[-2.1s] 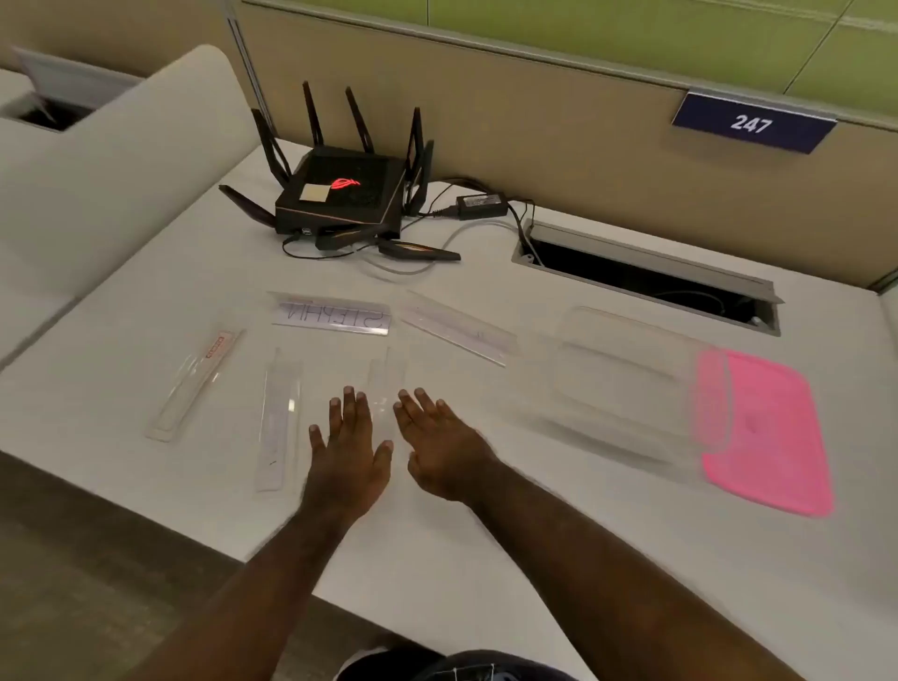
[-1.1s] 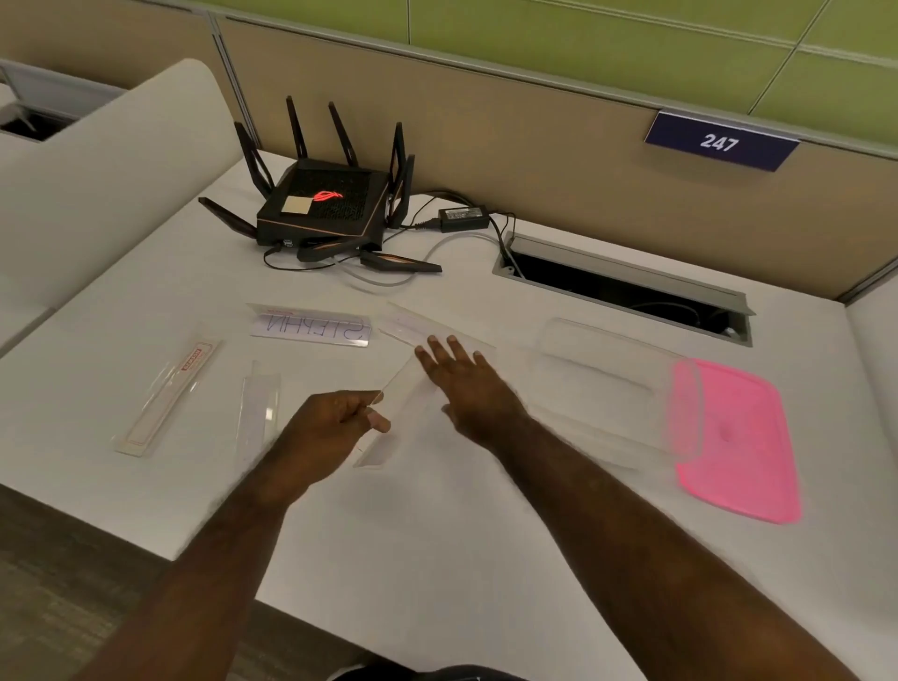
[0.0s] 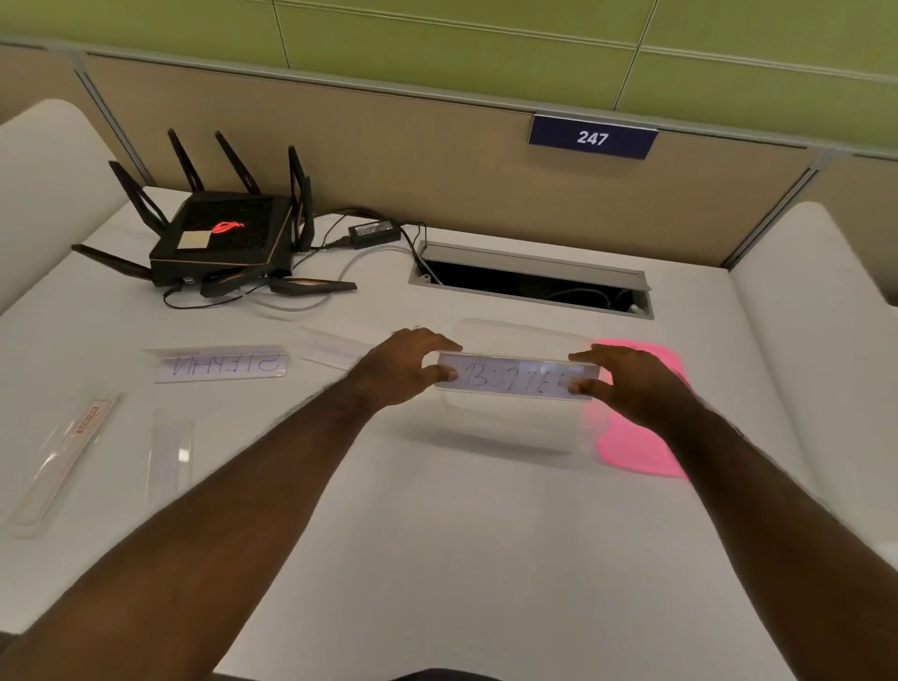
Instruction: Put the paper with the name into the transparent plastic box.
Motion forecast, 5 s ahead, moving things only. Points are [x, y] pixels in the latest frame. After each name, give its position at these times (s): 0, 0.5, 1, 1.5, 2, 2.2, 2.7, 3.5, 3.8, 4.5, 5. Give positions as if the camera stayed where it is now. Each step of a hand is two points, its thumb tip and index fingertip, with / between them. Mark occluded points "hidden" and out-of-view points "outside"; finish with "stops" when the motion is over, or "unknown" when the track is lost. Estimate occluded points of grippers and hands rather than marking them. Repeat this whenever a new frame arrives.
clear name plate reading BOTTLE: [516, 376] [534, 397] [519, 409] stops
clear name plate reading SOCKET: [337, 351] [337, 351] [337, 351] [337, 351] [337, 351] [337, 351] [337, 351] [352, 354] [356, 345] [380, 351] [402, 356]
left hand: [453, 372]/[455, 349] [476, 386]/[474, 364] [460, 372]/[461, 373] [464, 381]/[462, 375] [458, 327]/[447, 337] [408, 328]/[402, 318] [330, 349]/[309, 316] [335, 359]/[322, 322] [323, 357]/[320, 315] [356, 307]/[362, 307] [387, 334]/[402, 334]
right hand: [576, 383]/[575, 356] [581, 407]/[592, 384] [566, 412]/[583, 395] [564, 413]/[576, 391] [541, 352]/[545, 343] [516, 330]/[517, 311] [402, 358]/[399, 321] [408, 365]/[398, 357] [406, 337]/[400, 336] [365, 337]/[350, 311] [462, 336]/[417, 304]

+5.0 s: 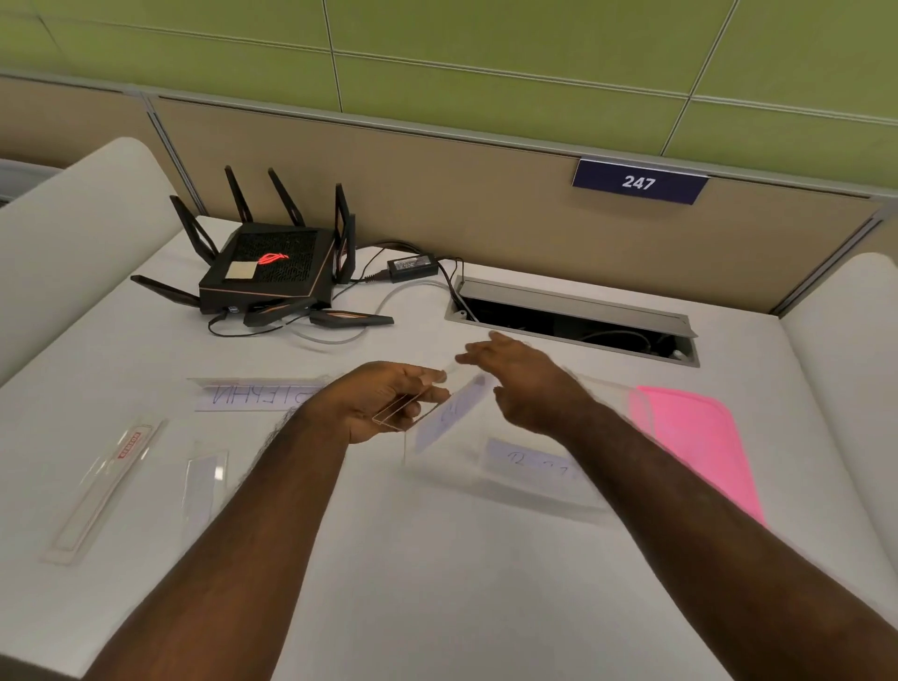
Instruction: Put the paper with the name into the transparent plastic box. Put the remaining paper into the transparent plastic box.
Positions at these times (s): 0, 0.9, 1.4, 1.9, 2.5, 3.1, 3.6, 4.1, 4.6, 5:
clear name plate reading SOCKET: [446, 407] [572, 403] [568, 425] [565, 433] [557, 434] stops
clear name plate reading LABRADOR: [203, 496] [203, 496] [203, 496] [203, 496] [203, 496] [203, 496] [203, 496] [221, 483] [298, 463] [358, 422]
left hand: [430, 381]/[444, 381] [515, 403]/[518, 376] [517, 412]/[512, 391] [508, 408]/[504, 405] [473, 385]/[471, 368] [291, 481]/[236, 447] [197, 571]/[181, 567] [189, 525]/[208, 524] [238, 473]/[258, 461] [306, 440]/[307, 400]
right hand: [505, 386]/[460, 350] [608, 415]/[616, 392] [600, 434]/[613, 413] [605, 436]/[612, 430] [573, 383]/[562, 367] [351, 450]/[340, 404] [243, 573]/[200, 522] [289, 481]/[233, 442] [362, 434]/[337, 391] [416, 415]/[414, 380]

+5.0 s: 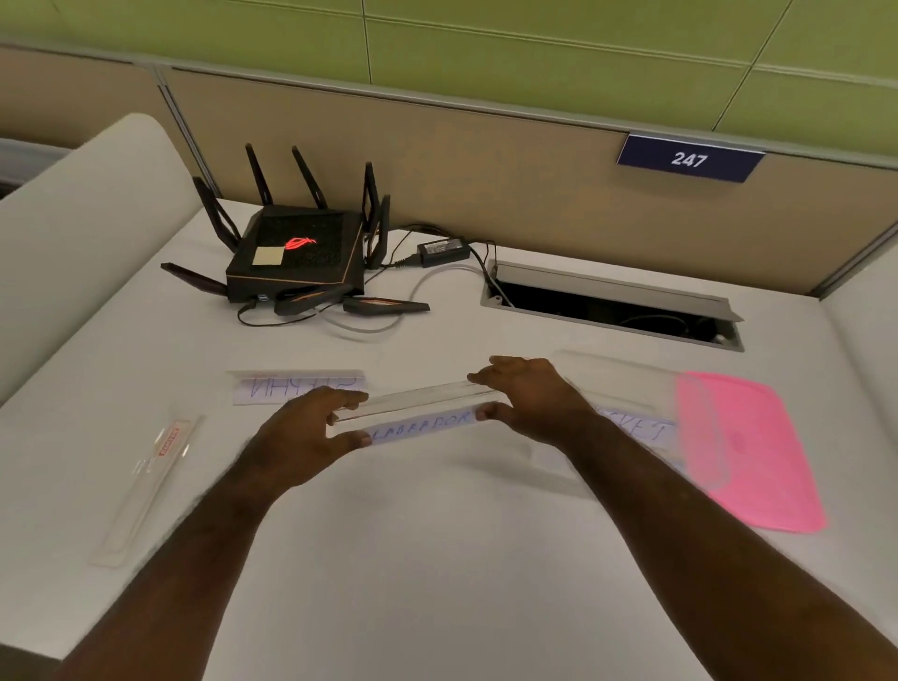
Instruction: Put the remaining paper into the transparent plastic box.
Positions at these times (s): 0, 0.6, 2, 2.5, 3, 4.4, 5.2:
clear name plate reading LABRADOR: [417, 416] [605, 391] [610, 421] stops
clear name plate reading STEPHN: [296, 386] [296, 386] [296, 386] [296, 386] [303, 386] [516, 315] [631, 404]
left hand: [368, 437]/[363, 394] [555, 379]/[548, 354] [508, 358]/[507, 345] [317, 375]/[300, 334] [265, 394]/[263, 364] [514, 348]/[518, 346] [582, 406]/[580, 372]
right hand: [477, 408]/[470, 371] [660, 399]/[661, 371] [634, 350]/[630, 335] [440, 359]/[431, 327] [355, 409]/[342, 367] [526, 381]/[521, 358] [676, 438]/[680, 405]

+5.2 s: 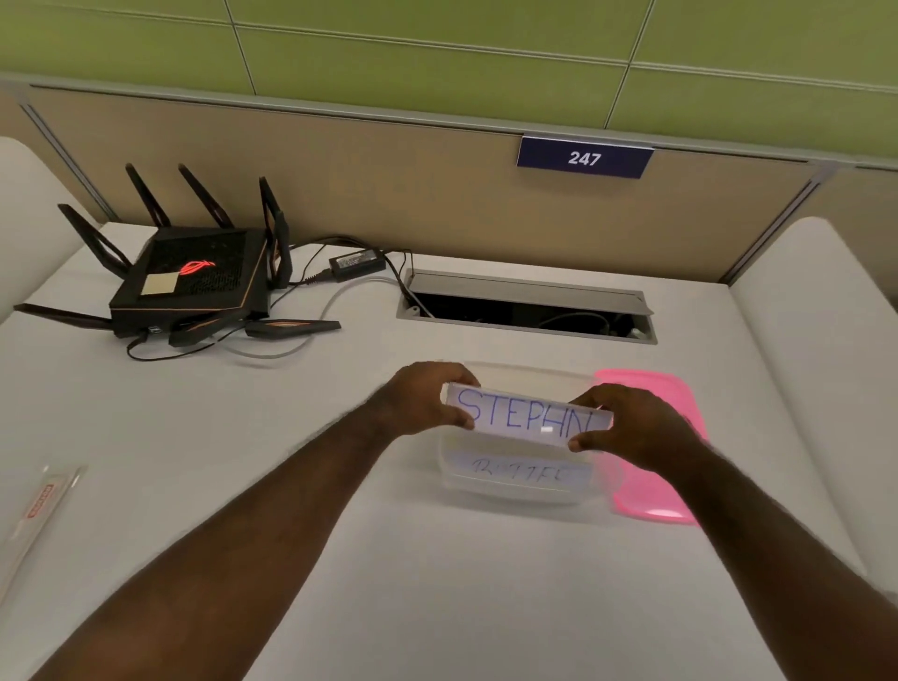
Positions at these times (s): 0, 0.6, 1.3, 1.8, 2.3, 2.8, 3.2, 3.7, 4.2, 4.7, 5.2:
clear name plate reading STEPHN: [526, 414] [522, 461] [514, 465] stops
clear name plate reading PANDA: [28, 528] [28, 528] [28, 528] [28, 528] [4, 541] [33, 520] [177, 447] [383, 396] [525, 402] [543, 420] [576, 416]
left hand: [475, 422]/[475, 386] [471, 455]/[469, 429] [337, 418]/[334, 394] [110, 537]/[35, 517] outside outside/[10, 529] [137, 473]/[139, 447] [347, 404]/[347, 373] [476, 397]/[470, 372] [481, 415]/[471, 398] [607, 429]/[601, 410]
right hand: [569, 446]/[575, 410] [561, 475]/[562, 439] [444, 364]/[436, 349] [236, 452]/[215, 417] [93, 554]/[40, 507] [148, 470]/[74, 442] [279, 415]/[248, 377] [459, 382]/[453, 361] [576, 404]/[584, 382] [572, 429]/[582, 410] [702, 439]/[711, 422]

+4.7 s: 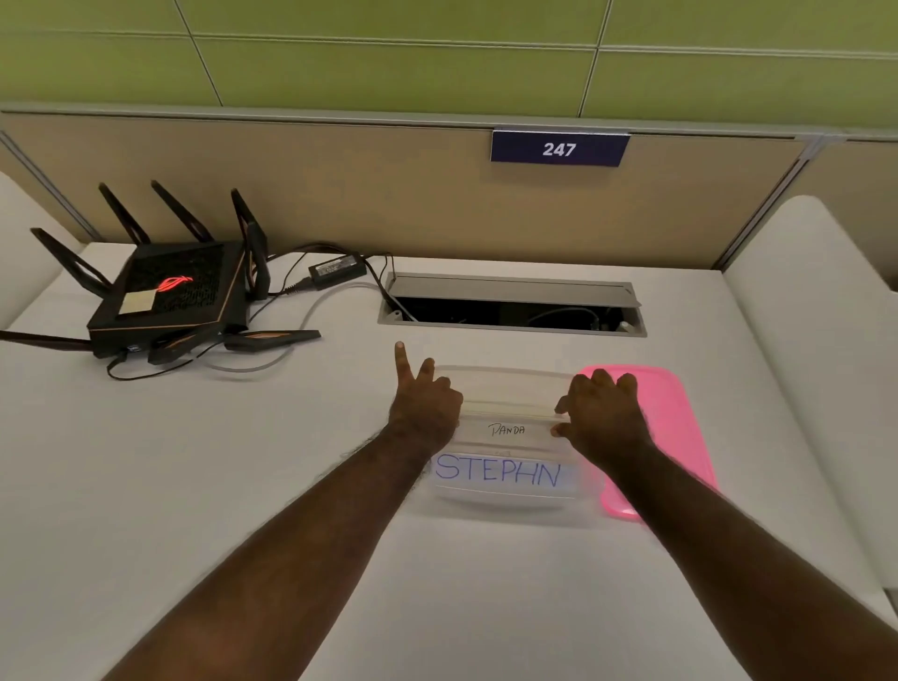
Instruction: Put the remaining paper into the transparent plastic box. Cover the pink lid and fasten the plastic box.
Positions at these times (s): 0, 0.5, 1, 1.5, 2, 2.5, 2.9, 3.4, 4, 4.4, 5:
clear name plate reading PANDA: [507, 427] [528, 424] [528, 424] [528, 424] hidden hidden hidden hidden hidden hidden hidden
pink plastic lid: [654, 435] [654, 435] [654, 441] [754, 402] [594, 405] [515, 427] [511, 421] [513, 427] stops
left hand: [459, 420]/[451, 402] [587, 430]/[582, 410] [620, 546]/[608, 534] [719, 474]/[712, 462] [497, 415]/[500, 408] [420, 437]/[421, 423] [419, 421]/[421, 412] [421, 435]/[419, 415] [423, 464]/[419, 462] stops
right hand: [555, 430]/[566, 410] [692, 435]/[702, 416] [731, 489]/[724, 482] [837, 389]/[798, 410] [653, 403]/[669, 394] [574, 408]/[594, 400] [574, 408]/[593, 402] [578, 435]/[591, 420] [583, 466]/[592, 456] [587, 466]/[588, 468] [589, 469]/[595, 483]

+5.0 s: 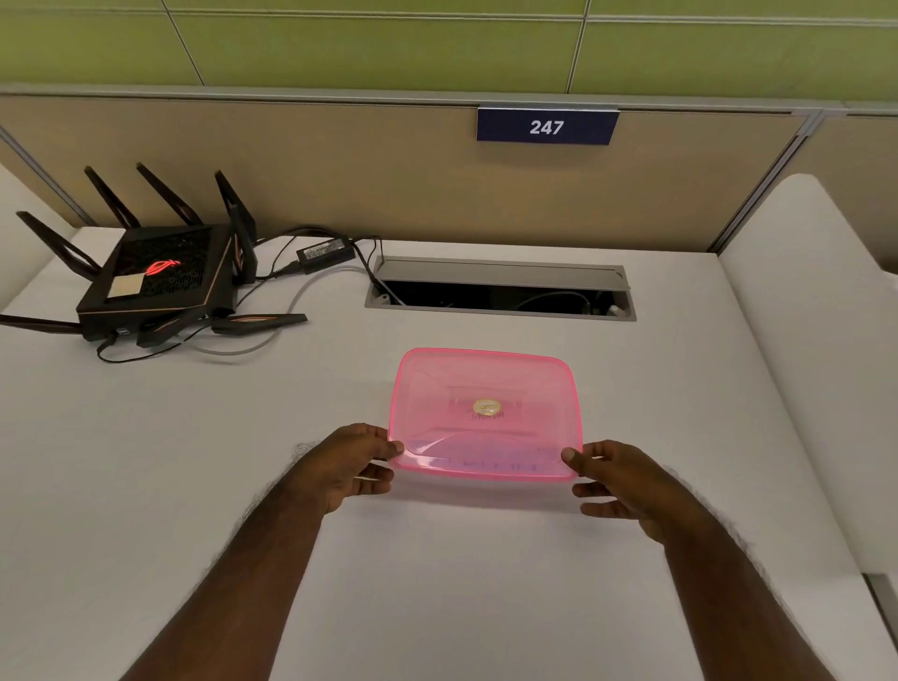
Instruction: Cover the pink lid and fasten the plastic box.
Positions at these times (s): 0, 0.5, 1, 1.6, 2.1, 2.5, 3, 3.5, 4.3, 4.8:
left hand: [400, 452]/[398, 449] [419, 335]/[413, 358] [418, 346]/[412, 363] [417, 345]/[411, 362] [408, 352]/[406, 368] [405, 354]/[405, 370] [410, 352]/[409, 376] [405, 424]/[399, 435] [398, 444]/[400, 450] [400, 452]/[405, 472]
right hand: [564, 451]/[572, 466] [558, 354]/[560, 378] [556, 355]/[561, 377] [553, 356]/[562, 386] [439, 347]/[457, 366] [410, 348]/[438, 364] [414, 350]/[445, 372] [408, 379]/[425, 350] [394, 421]/[411, 347] [393, 423]/[410, 348]

